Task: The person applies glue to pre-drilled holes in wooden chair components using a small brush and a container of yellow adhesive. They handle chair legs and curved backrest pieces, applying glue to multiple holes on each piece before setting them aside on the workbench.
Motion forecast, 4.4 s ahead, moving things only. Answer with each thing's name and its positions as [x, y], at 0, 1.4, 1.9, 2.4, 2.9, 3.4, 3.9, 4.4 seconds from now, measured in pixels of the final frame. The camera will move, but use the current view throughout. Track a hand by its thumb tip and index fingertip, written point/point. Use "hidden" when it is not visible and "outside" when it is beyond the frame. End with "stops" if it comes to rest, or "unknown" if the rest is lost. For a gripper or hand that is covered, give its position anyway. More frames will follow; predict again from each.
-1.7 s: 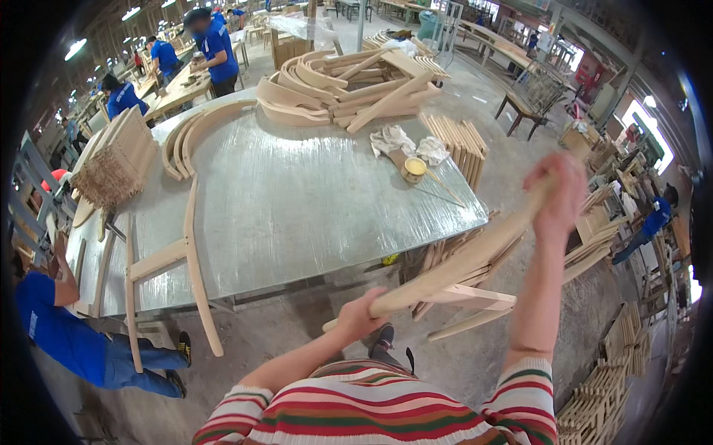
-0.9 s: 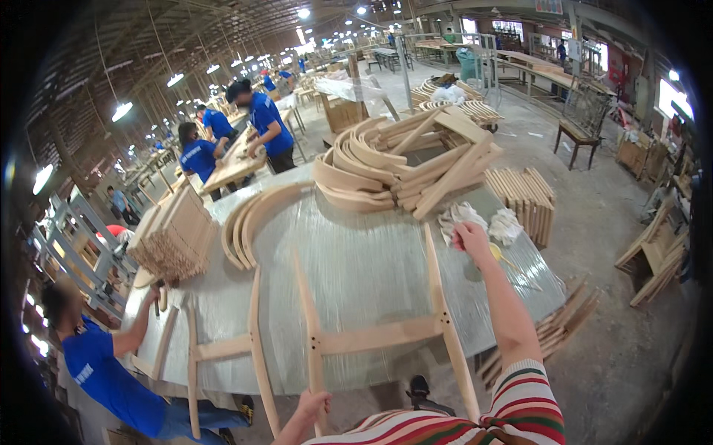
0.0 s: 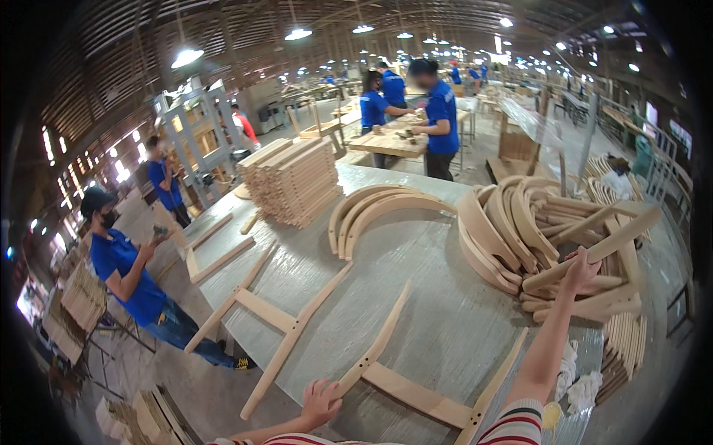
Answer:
U-shaped wooden chair front leg frame: [618, 239] [425, 356] [435, 354] [425, 355] stops
cup of yellow glue with brown tab: [549, 415] [549, 415] [549, 415] [549, 415] [551, 422] [442, 437] [347, 410] [336, 388]
thin wooden glue brush: outside outside outside outside outside [515, 443] [396, 402] [398, 389]
left hand: [342, 402]/[338, 381] [302, 402]/[300, 394] [444, 400]/[447, 394] [540, 374]/[537, 377] [549, 389]/[545, 386] [442, 408]/[455, 415] [349, 389]/[364, 389] [336, 370]/[353, 370]
right hand: [581, 246]/[589, 247] outside outside outside/[548, 439] outside [512, 438]/[509, 436] [382, 400]/[386, 400] [393, 384]/[394, 384]

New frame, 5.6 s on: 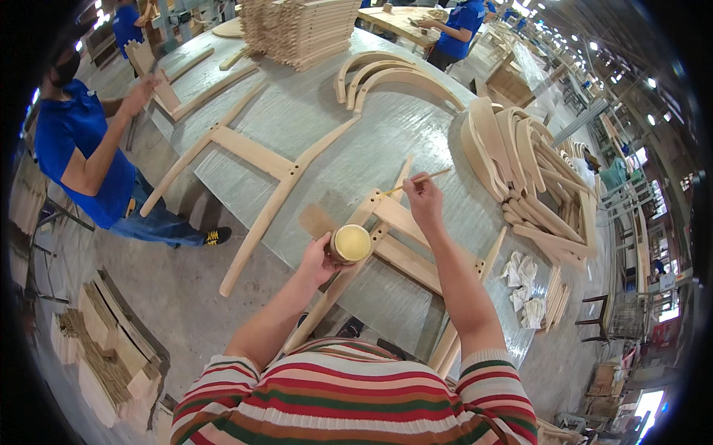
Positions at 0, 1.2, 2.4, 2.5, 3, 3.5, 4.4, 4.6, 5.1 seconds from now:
cup of yellow glue with brown tab: [351, 245] [343, 255] [337, 238] [340, 237] [348, 237] [362, 240] [331, 261] stops
thin wooden glue brush: [417, 181] [400, 171] [407, 193] [402, 205] [407, 238] [414, 238] [398, 222] stops
left hand: [327, 233]/[342, 234] [321, 244]/[336, 245] [313, 229]/[328, 230] [317, 227]/[330, 228] [327, 228]/[341, 230] [339, 229]/[357, 230] [308, 249]/[326, 249] stops
right hand: [406, 180]/[410, 185] [384, 177]/[390, 178] [394, 195]/[396, 196] [388, 208]/[392, 207] [414, 232]/[412, 234] [420, 232]/[418, 237] [387, 225]/[392, 228] [394, 219]/[397, 223] [389, 220]/[395, 223]

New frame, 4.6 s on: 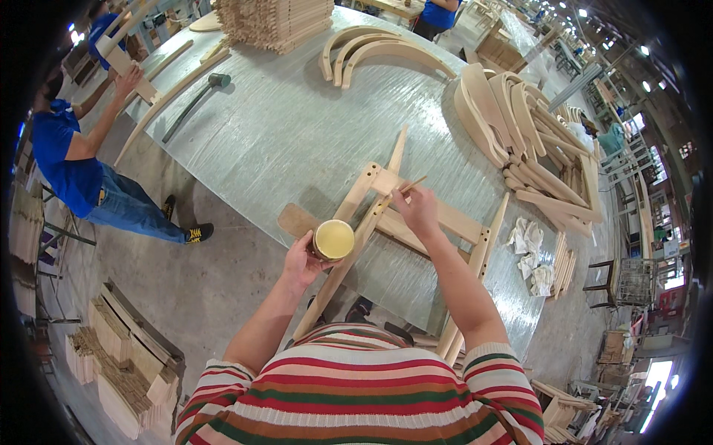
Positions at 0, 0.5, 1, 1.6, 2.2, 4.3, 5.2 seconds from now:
cup of yellow glue with brown tab: [333, 240] [334, 241] [340, 239] [412, 249] [469, 262] [434, 259] [463, 259]
thin wooden glue brush: [403, 190] [399, 192] [409, 205] [477, 256] [509, 282] [509, 227] [512, 272]
left hand: [308, 232]/[327, 231] [310, 232]/[329, 231] [317, 230]/[333, 228] [391, 234]/[409, 238] [457, 247]/[467, 251] [421, 242]/[434, 247] [450, 240]/[461, 248]
right hand: [395, 192]/[398, 196] [389, 194]/[396, 196] [397, 208]/[399, 205] [475, 248]/[470, 251] [516, 279]/[509, 286] [502, 226]/[504, 229] [513, 266]/[509, 268]

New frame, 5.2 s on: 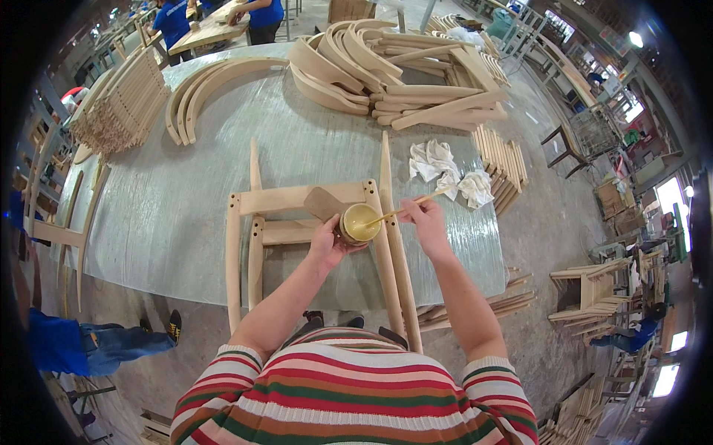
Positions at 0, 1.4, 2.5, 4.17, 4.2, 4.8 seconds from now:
cup of yellow glue with brown tab: [360, 224] [347, 244] [340, 246] [453, 205] stops
thin wooden glue brush: [409, 208] [413, 206] [401, 206] [468, 253] [464, 247] [464, 247]
left hand: [335, 215]/[354, 215] [324, 236]/[341, 233] [317, 239]/[333, 237] [398, 180]/[398, 181] [383, 179]/[385, 180] [262, 318]/[246, 309]
right hand: [404, 202]/[403, 206] [407, 205]/[413, 206] [396, 201]/[402, 202] [483, 262]/[478, 257] [482, 256]/[477, 251] [383, 284]/[392, 272]

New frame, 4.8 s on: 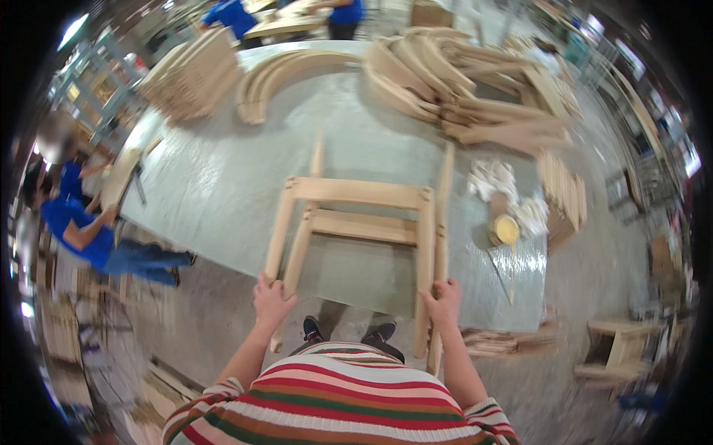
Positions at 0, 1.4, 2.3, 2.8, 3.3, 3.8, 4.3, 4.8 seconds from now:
H-shaped wooden chair back leg frame: [364, 227] [207, 182] stops
U-shaped wooden chair front leg frame: [358, 192] [203, 164] stops
curved wooden backrest piece: hidden [357, 41] [362, 25] [343, 29] [306, 113] [294, 127] [226, 134] [347, 76]
pair of curved wooden backrest pieces: hidden [382, 88] [382, 88] [382, 88] [382, 88] [374, 75] [364, 66] [392, 198]
left hand: [294, 299]/[281, 287] [150, 436]/[110, 444] [257, 142]/[216, 128] [319, 103]/[306, 93] [308, 168]/[301, 150] [300, 176]/[295, 153] [232, 159]/[214, 143] [256, 132]/[278, 116]
right hand: [420, 294]/[432, 284] [373, 297]/[373, 290] [394, 81]/[403, 72] [383, 79]/[400, 85] [407, 112]/[412, 111] [393, 102]/[402, 92] [381, 81]/[386, 77] [463, 273]/[443, 263]

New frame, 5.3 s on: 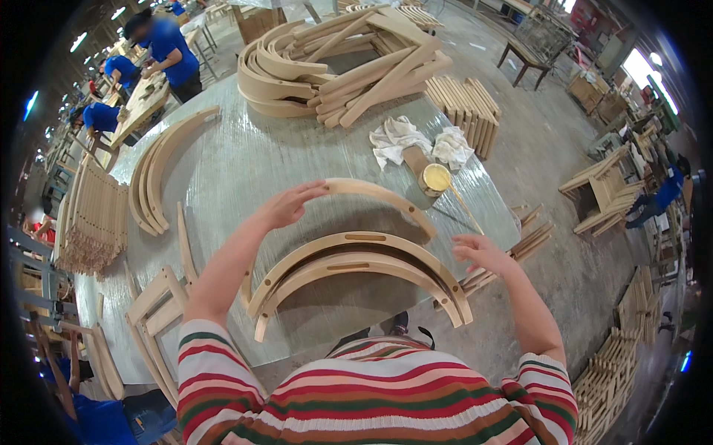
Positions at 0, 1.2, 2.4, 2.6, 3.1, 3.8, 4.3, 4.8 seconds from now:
cup of yellow glue with brown tab: [436, 179] [436, 179] [411, 196] [381, 230] [274, 305] [242, 316] [246, 362] [251, 366]
thin wooden glue brush: [467, 210] [467, 210] [494, 184] [439, 190] [298, 263] [258, 248] [246, 263] [241, 261]
curved wooden backrest piece: [329, 186] [357, 202] [298, 214] stops
left hand: [302, 207]/[326, 190] [309, 211]/[308, 191] [389, 189]/[403, 190] [353, 225]/[372, 220] [259, 302]/[274, 290] [233, 320]/[244, 305] [241, 366]/[246, 350] [244, 370]/[249, 352]
right hand: [453, 259]/[452, 242] [450, 227]/[440, 231] [491, 184]/[488, 183] [425, 195]/[427, 193] [303, 251]/[302, 255] [255, 242]/[259, 245] [242, 273]/[246, 269] [240, 274]/[244, 269]

